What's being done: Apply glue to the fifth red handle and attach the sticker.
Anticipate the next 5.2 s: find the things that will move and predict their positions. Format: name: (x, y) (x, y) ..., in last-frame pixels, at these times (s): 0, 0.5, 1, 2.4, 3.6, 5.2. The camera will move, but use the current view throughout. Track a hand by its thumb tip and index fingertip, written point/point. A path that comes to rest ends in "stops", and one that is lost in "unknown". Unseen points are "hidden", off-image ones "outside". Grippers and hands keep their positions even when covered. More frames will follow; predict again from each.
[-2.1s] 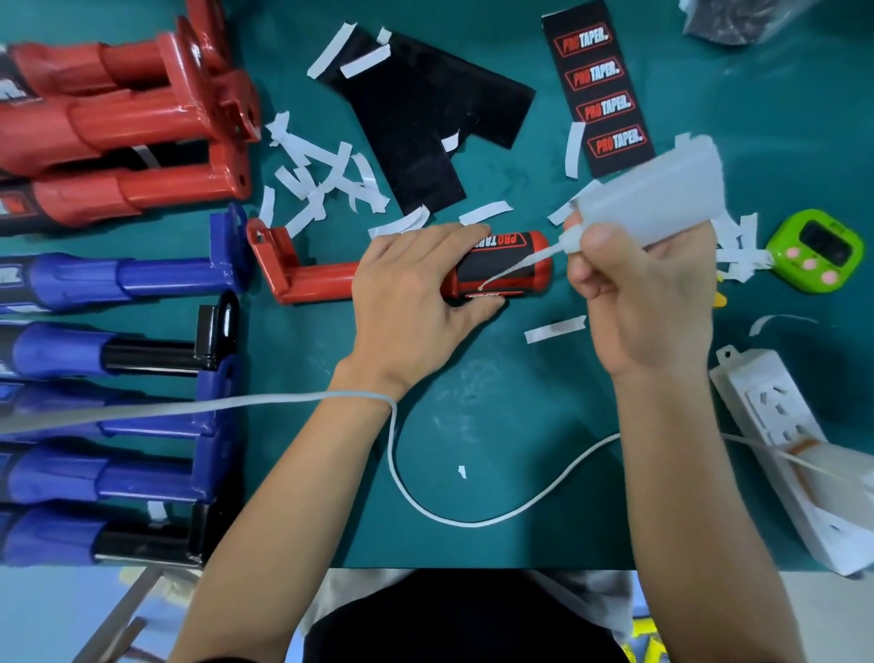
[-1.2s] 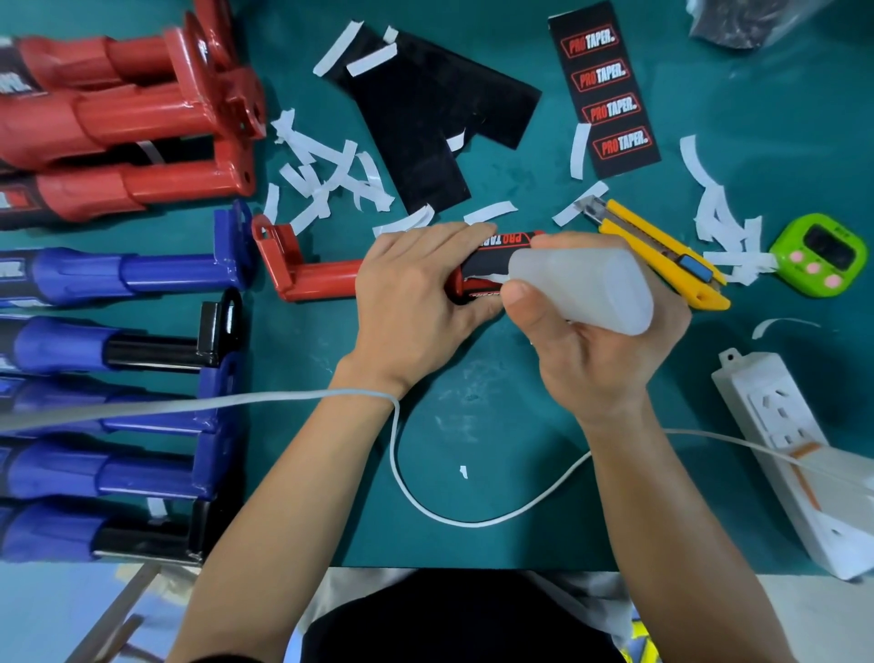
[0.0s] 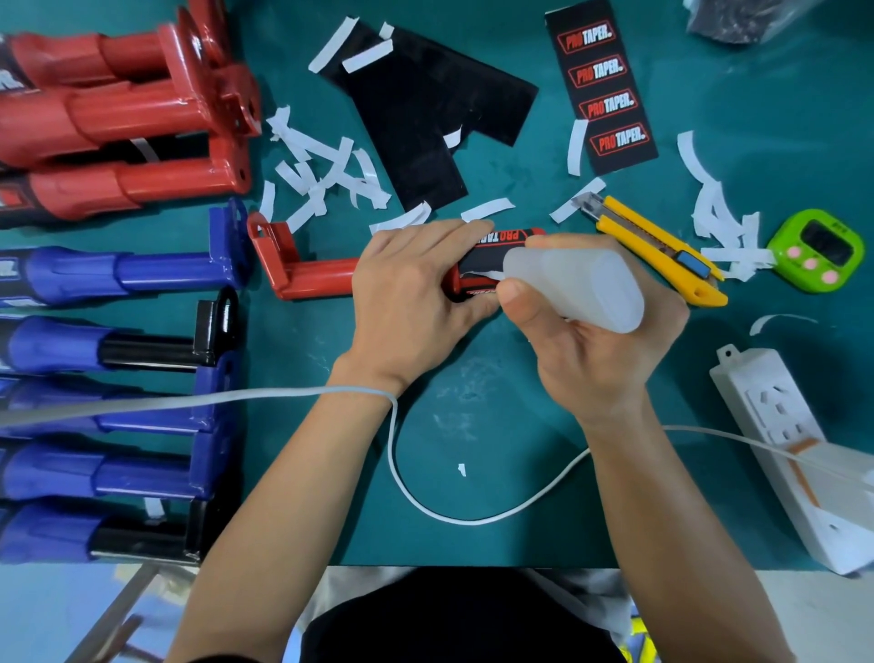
translucent white glue bottle: (574, 284) (575, 285) (580, 281) (603, 272) (627, 265) hidden
left hand: (495, 271)/(481, 225) (495, 272)/(482, 226) (498, 272)/(483, 227) (499, 284)/(480, 226) stops
right hand: (519, 274)/(538, 246) (521, 275)/(540, 247) (521, 271)/(544, 243) (549, 257)/(561, 242) (568, 250)/(589, 239) unknown

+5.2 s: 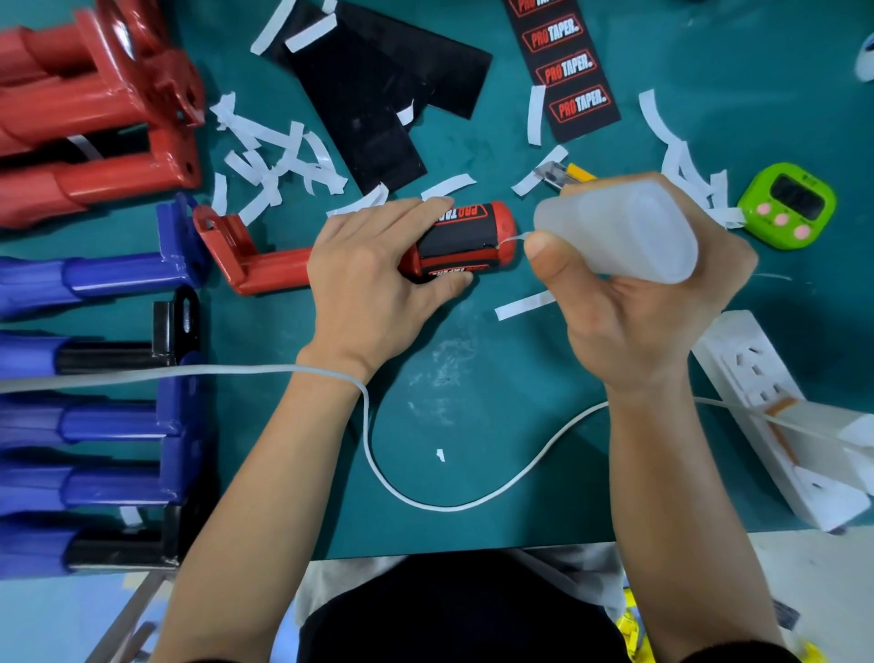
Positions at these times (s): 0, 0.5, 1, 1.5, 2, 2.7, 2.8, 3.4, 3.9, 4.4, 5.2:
translucent white glue bottle: hidden (695, 142) (630, 137) (574, 132) (526, 129) stops

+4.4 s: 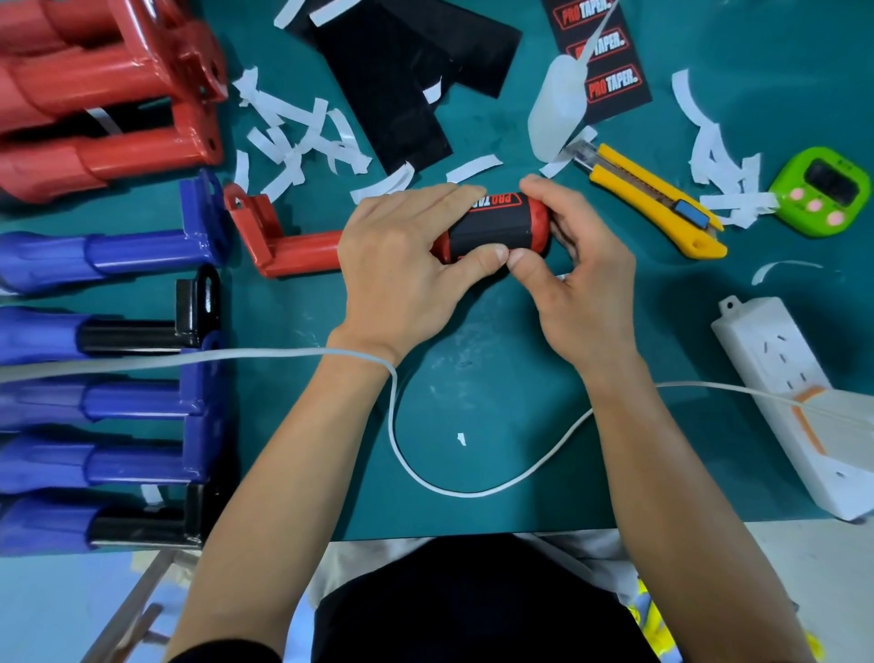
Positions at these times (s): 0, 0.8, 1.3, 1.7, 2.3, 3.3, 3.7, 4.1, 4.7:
left hand: (503, 243)/(475, 196) (503, 241)/(476, 196) (503, 239)/(479, 194) (501, 241)/(481, 196) (501, 239)/(478, 194) (481, 249)/(469, 196) (478, 243)/(475, 194) (466, 232)/(473, 194) (464, 227)/(462, 191)
right hand: (512, 255)/(525, 186) (518, 245)/(528, 186) (525, 238)/(530, 190) (533, 237)/(530, 186) (533, 237)/(528, 184) (502, 239)/(524, 193) (504, 242)/(524, 201) (501, 236)/(525, 196) (511, 224)/(527, 191)

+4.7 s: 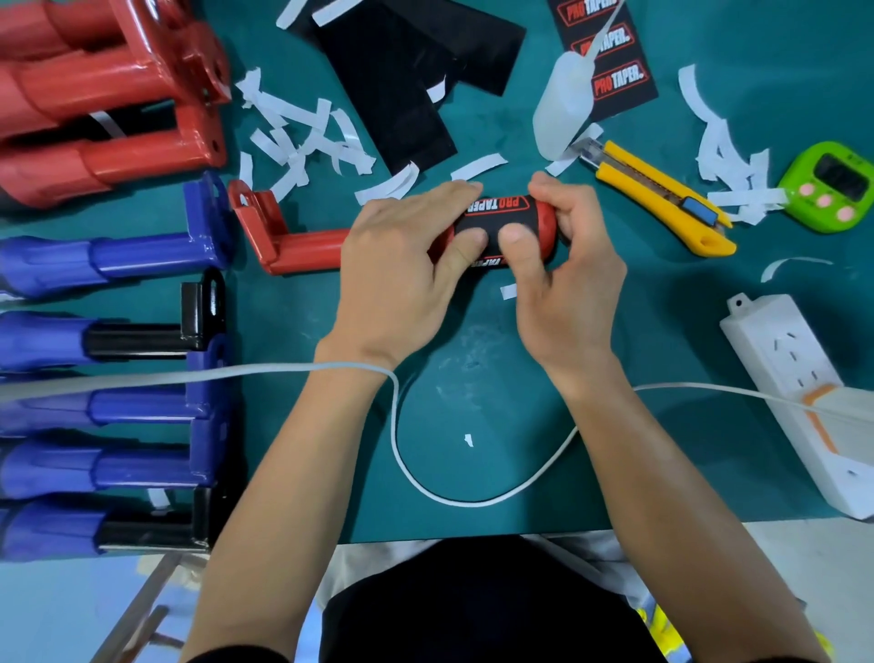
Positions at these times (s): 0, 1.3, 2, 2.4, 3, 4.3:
red handle with black ProTaper label: (445, 236) (453, 242) (484, 266) (457, 286) (466, 297) outside
left hand: (470, 227)/(468, 190) (445, 233)/(459, 172) (424, 206)/(406, 129) (425, 174)/(432, 139) (433, 182)/(431, 155) outside
right hand: (518, 223)/(533, 190) (523, 239)/(525, 187) (504, 155)/(451, 183) (459, 174)/(422, 215) (451, 183)/(414, 236) outside

